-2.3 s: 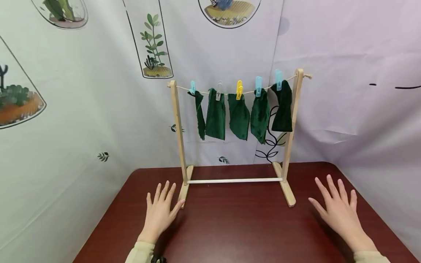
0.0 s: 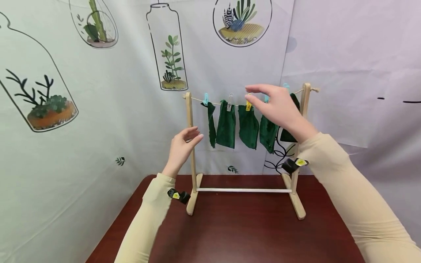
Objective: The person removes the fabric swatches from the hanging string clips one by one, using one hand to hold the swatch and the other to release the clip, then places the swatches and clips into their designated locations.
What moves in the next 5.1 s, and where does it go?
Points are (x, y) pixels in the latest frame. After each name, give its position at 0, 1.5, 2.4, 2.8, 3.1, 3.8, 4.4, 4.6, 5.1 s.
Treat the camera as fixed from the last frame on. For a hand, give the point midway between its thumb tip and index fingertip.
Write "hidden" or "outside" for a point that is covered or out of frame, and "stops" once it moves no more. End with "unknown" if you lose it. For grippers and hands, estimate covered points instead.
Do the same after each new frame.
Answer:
dark green fabric swatch: (212, 126) (207, 129) (203, 140) (192, 145) (190, 144) (183, 149) (180, 156) (177, 159) (176, 169)
light blue clothespin: (206, 99) (208, 98) (207, 103) (206, 102) (205, 97) (222, 120) (257, 127) (265, 131) (289, 148)
left hand: (197, 131) (197, 138) (186, 133) (183, 132) (180, 131) (173, 133) (173, 141) (170, 146) (166, 156)
right hand: (244, 91) (201, 98) (202, 97) (202, 93) (201, 88) (218, 110) (254, 118) (263, 122) (289, 138)

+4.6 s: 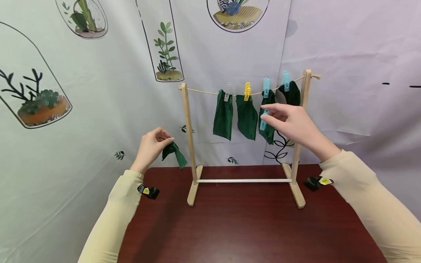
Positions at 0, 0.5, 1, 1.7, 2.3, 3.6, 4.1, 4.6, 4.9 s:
dark green fabric swatch: (174, 153) (175, 162) (179, 163) (178, 171) (182, 183) (185, 195) stops
light blue clothespin: (264, 122) (288, 138) (309, 149) (322, 170) (319, 182) (312, 205) (309, 203) stops
left hand: (167, 139) (164, 150) (166, 154) (169, 164) (173, 176) (180, 196) stops
right hand: (261, 113) (288, 129) (311, 141) (320, 162) (319, 175) (309, 198) stops

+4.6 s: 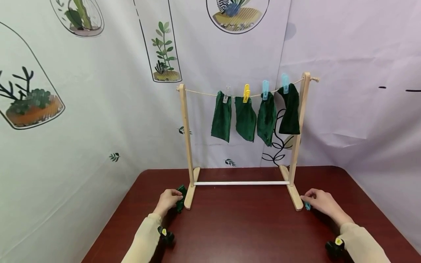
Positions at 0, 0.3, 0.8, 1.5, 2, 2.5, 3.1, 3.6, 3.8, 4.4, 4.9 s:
left hand: (178, 199) (178, 197) (179, 176) (180, 131) (191, 128) (200, 124) (206, 124) (213, 121) (214, 118) (212, 111) (216, 113)
right hand: (303, 200) (304, 199) (311, 180) (317, 130) (301, 112) (279, 83) (254, 70) (236, 78) (231, 82) (226, 86) (224, 86)

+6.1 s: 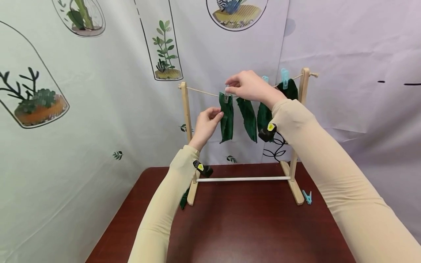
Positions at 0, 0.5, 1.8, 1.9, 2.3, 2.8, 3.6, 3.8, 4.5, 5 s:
dark green fabric swatch: (227, 118) (226, 118) (221, 130) (220, 132) (214, 137) (198, 144) (165, 148) (164, 153) (164, 177) (168, 186)
clear plastic clothespin: (227, 96) (227, 94) (239, 82) (241, 83) (255, 88) (272, 99) (306, 114) (312, 122) (328, 142) (330, 159)
left hand: (220, 111) (220, 111) (220, 116) (221, 119) (217, 125) (200, 131) (163, 136) (160, 141) (158, 167) (161, 177)
right hand: (223, 86) (222, 85) (238, 72) (239, 73) (253, 79) (274, 90) (306, 108) (309, 116) (325, 136) (327, 151)

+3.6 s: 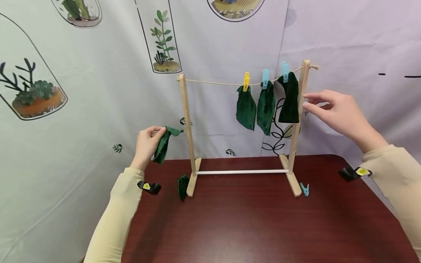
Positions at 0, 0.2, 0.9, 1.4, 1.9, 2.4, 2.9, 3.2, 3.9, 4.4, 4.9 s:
dark green fabric swatch: (164, 142) (163, 145) (164, 168) (169, 176) (171, 181) stops
clear plastic clothespin: (305, 107) (310, 114) (325, 134) (327, 151) (319, 165) (318, 174) (320, 183) (320, 189) stops
left hand: (162, 129) (159, 134) (158, 160) (161, 171) (162, 180) (163, 182) (165, 180) (166, 180) (167, 181) (167, 184) (168, 186)
right hand: (305, 101) (308, 109) (324, 130) (326, 145) (317, 159) (315, 168) (317, 178) (318, 183) (317, 187) stops

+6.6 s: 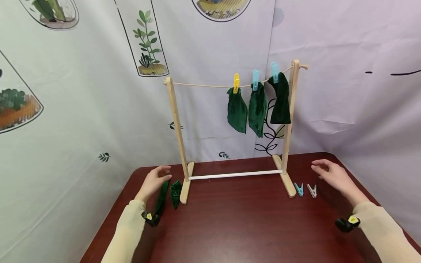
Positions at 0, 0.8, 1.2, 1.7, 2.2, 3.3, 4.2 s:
left hand: (166, 172) (181, 139) (194, 127) (206, 120) (214, 116) (223, 107) (230, 104)
right hand: (312, 166) (307, 121) (293, 98) (265, 82) (246, 78) (236, 76) (231, 74)

